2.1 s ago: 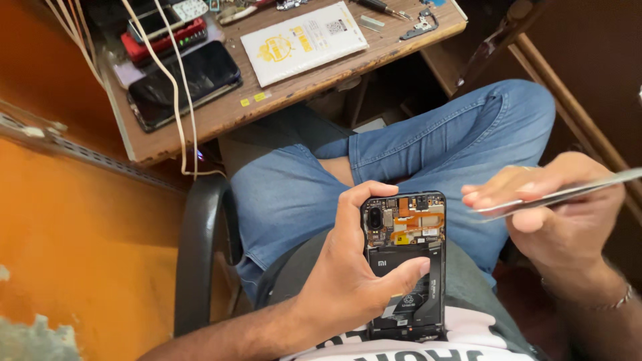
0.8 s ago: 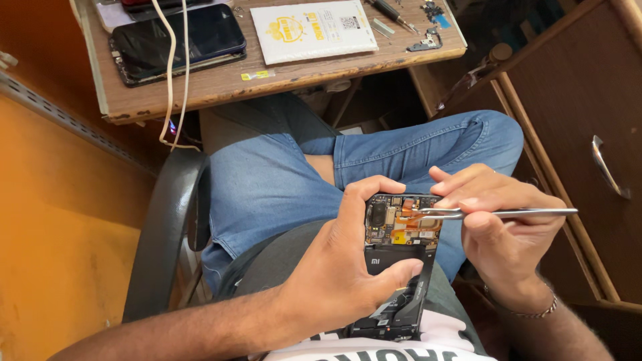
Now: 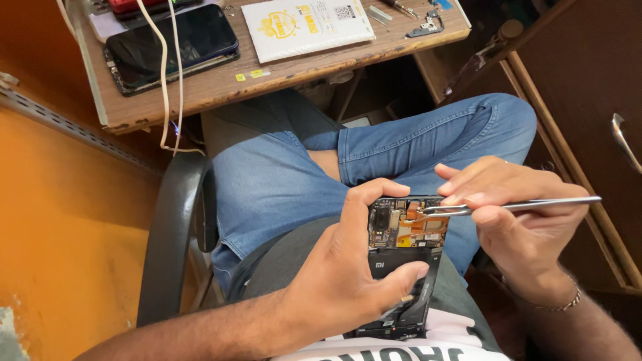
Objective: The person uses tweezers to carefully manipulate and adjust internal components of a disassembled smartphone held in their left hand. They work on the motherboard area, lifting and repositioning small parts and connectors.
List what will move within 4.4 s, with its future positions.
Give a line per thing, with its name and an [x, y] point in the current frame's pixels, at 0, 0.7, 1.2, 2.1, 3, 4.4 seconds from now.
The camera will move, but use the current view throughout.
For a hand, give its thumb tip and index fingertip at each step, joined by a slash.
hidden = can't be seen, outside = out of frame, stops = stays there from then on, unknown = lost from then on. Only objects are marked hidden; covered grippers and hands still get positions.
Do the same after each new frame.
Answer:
curved metal tweezers: [512, 207] [514, 216] [516, 233] [487, 257] [524, 210] [510, 194]
left hand: [419, 272]/[395, 191] [422, 272]/[398, 190] [422, 273]/[398, 191] [419, 265]/[394, 183] [424, 266]/[398, 189] [407, 234]/[397, 192]
right hand: [484, 211]/[473, 198] [474, 224]/[470, 197] [480, 248]/[477, 218] [438, 257]/[451, 237] [510, 224]/[488, 199] [490, 198]/[480, 197]

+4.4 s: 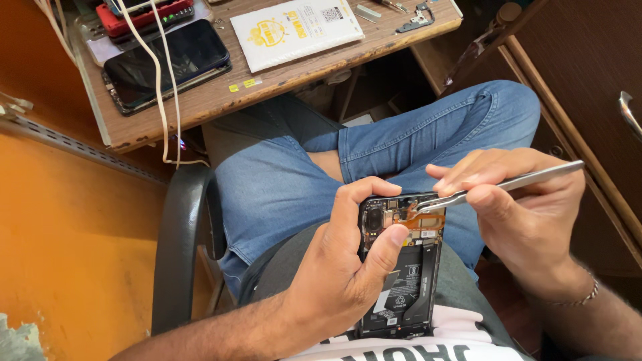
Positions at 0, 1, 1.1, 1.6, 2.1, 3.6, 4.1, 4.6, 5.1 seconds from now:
curved metal tweezers: [500, 188] [556, 186] [560, 187] [509, 211] [496, 253] [522, 227] [527, 195] [532, 207] [506, 232]
left hand: [401, 233]/[389, 192] [408, 228]/[392, 197] [410, 229]/[393, 198] [405, 223]/[389, 194] [405, 223]/[389, 191] [412, 235]/[392, 200] [414, 237]/[391, 201] [413, 237]/[390, 200] [409, 234]/[391, 199]
right hand: [479, 193]/[471, 192] [633, 143]/[570, 181] [641, 147]/[571, 187] [494, 214]/[511, 195] [479, 248]/[465, 238] [492, 218]/[504, 227] [491, 191]/[517, 190] [505, 205]/[519, 208] [520, 241]/[488, 209]

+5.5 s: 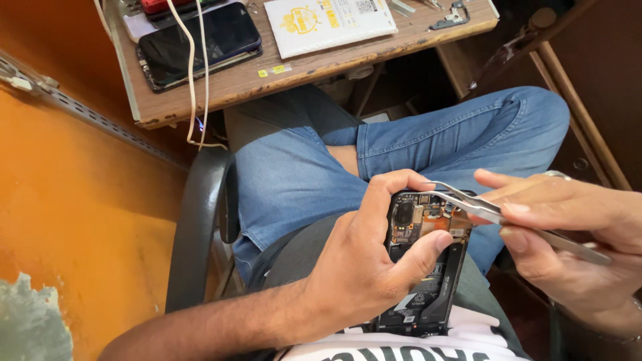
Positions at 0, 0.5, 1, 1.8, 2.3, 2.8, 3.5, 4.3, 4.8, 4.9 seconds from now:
opened black smartphone: [421, 261] [425, 263] [424, 265] [423, 264] [421, 264] [420, 261] [418, 266] [422, 267] [414, 248] [395, 249]
curved metal tweezers: [517, 225] [549, 239] [514, 249] [465, 263] [470, 262] [482, 253] [471, 244] [528, 191] [557, 158] [565, 176]
left hand: [438, 240]/[420, 189] [442, 245]/[421, 187] [443, 246]/[422, 191] [433, 249]/[418, 187] [437, 250]/[415, 180] [441, 250]/[418, 179] [438, 255]/[416, 186] [445, 266]/[416, 183] [440, 248]/[432, 168] [423, 260]/[446, 181]
right hand: [509, 230]/[504, 208] [553, 239]/[535, 213] [481, 233]/[488, 225] [443, 251]/[458, 234] [456, 235]/[462, 230] [461, 240]/[471, 230] [449, 251]/[456, 230] [475, 188]/[482, 189] [560, 161]/[543, 141] [557, 182]/[548, 166]

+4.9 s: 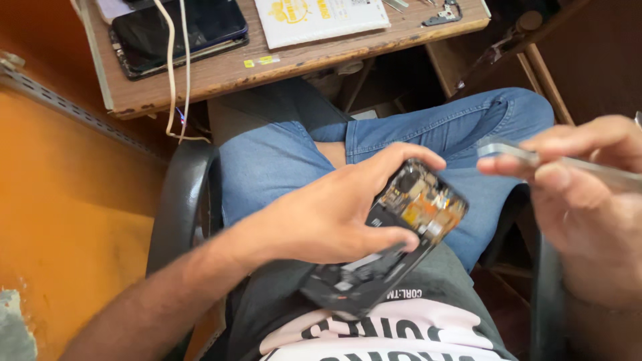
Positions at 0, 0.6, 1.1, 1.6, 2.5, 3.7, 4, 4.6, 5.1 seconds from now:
opened black smartphone: [387, 239] [355, 268] [356, 266] [356, 270] [361, 270] [361, 271] [352, 271] [333, 272] [318, 273]
curved metal tweezers: [567, 164] [498, 214] [502, 215] [484, 207] [491, 207] [494, 229] [282, 291] [362, 240] [435, 193]
left hand: [417, 250]/[444, 166] [385, 277]/[414, 233] [389, 273]/[412, 238] [388, 277]/[407, 249] [392, 270]/[414, 245] [372, 270]/[390, 246] [279, 306]/[291, 282] [229, 325]/[232, 304] [323, 267]/[335, 239]
right hand: [558, 171]/[550, 154] [476, 224]/[470, 217] [473, 220]/[467, 221] [463, 215]/[456, 214] [476, 217]/[468, 218] [464, 236]/[456, 235] [300, 297]/[292, 299] [533, 63]/[512, 69] [386, 207]/[385, 200]

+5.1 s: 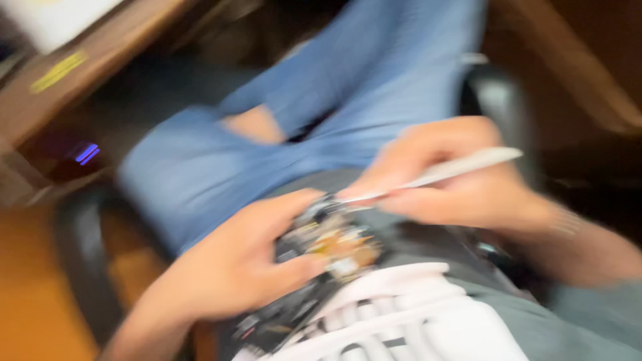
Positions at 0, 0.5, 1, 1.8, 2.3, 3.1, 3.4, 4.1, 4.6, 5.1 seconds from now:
opened black smartphone: [306, 276] [333, 267] [333, 265] [334, 266] [336, 266] [334, 266] [333, 269] [335, 266] [336, 266] [344, 262]
curved metal tweezers: [431, 176] [510, 226] [508, 245] [505, 264] [500, 259] [510, 241] [506, 266] [490, 270] [490, 253] [495, 245]
left hand: [311, 269]/[323, 235] [368, 263]/[393, 234] [367, 258]/[397, 228] [367, 259]/[400, 225] [371, 262]/[395, 227] [371, 259]/[399, 225] [371, 260]/[397, 228] [370, 259]/[399, 218] [371, 260]/[400, 219] [377, 259]/[403, 217]
right hand: [374, 198]/[372, 191] [480, 237]/[479, 233] [471, 251]/[475, 251] [469, 269]/[471, 265] [464, 273]/[477, 267] [468, 248]/[461, 231] [449, 252]/[453, 233] [441, 256]/[447, 243] [446, 250]/[445, 237] [457, 244]/[451, 236]

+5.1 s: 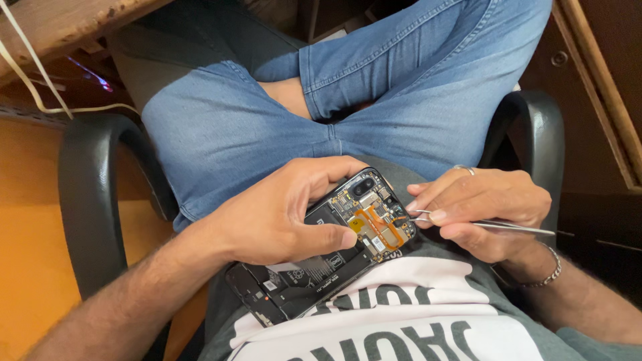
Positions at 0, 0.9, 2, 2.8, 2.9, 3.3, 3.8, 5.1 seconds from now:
opened black smartphone: [322, 249] [322, 247] [329, 248] [352, 244] [347, 243] [332, 246] [323, 247] [321, 243]
curved metal tweezers: [481, 223] [478, 242] [482, 224] [520, 242] [551, 231] [532, 212] [496, 196] [494, 198]
left hand: [356, 243]/[384, 197] [353, 241]/[380, 193] [356, 241]/[384, 185] [372, 241]/[401, 184] [370, 240]/[399, 183] [364, 242]/[388, 187] [356, 241]/[383, 192] [355, 236]/[379, 185]
right hand: [442, 223]/[436, 215] [437, 228]/[434, 215] [450, 226]/[436, 214] [462, 240]/[472, 218] [487, 229]/[492, 209] [477, 224]/[477, 202] [455, 210]/[450, 201] [448, 211]/[441, 199]

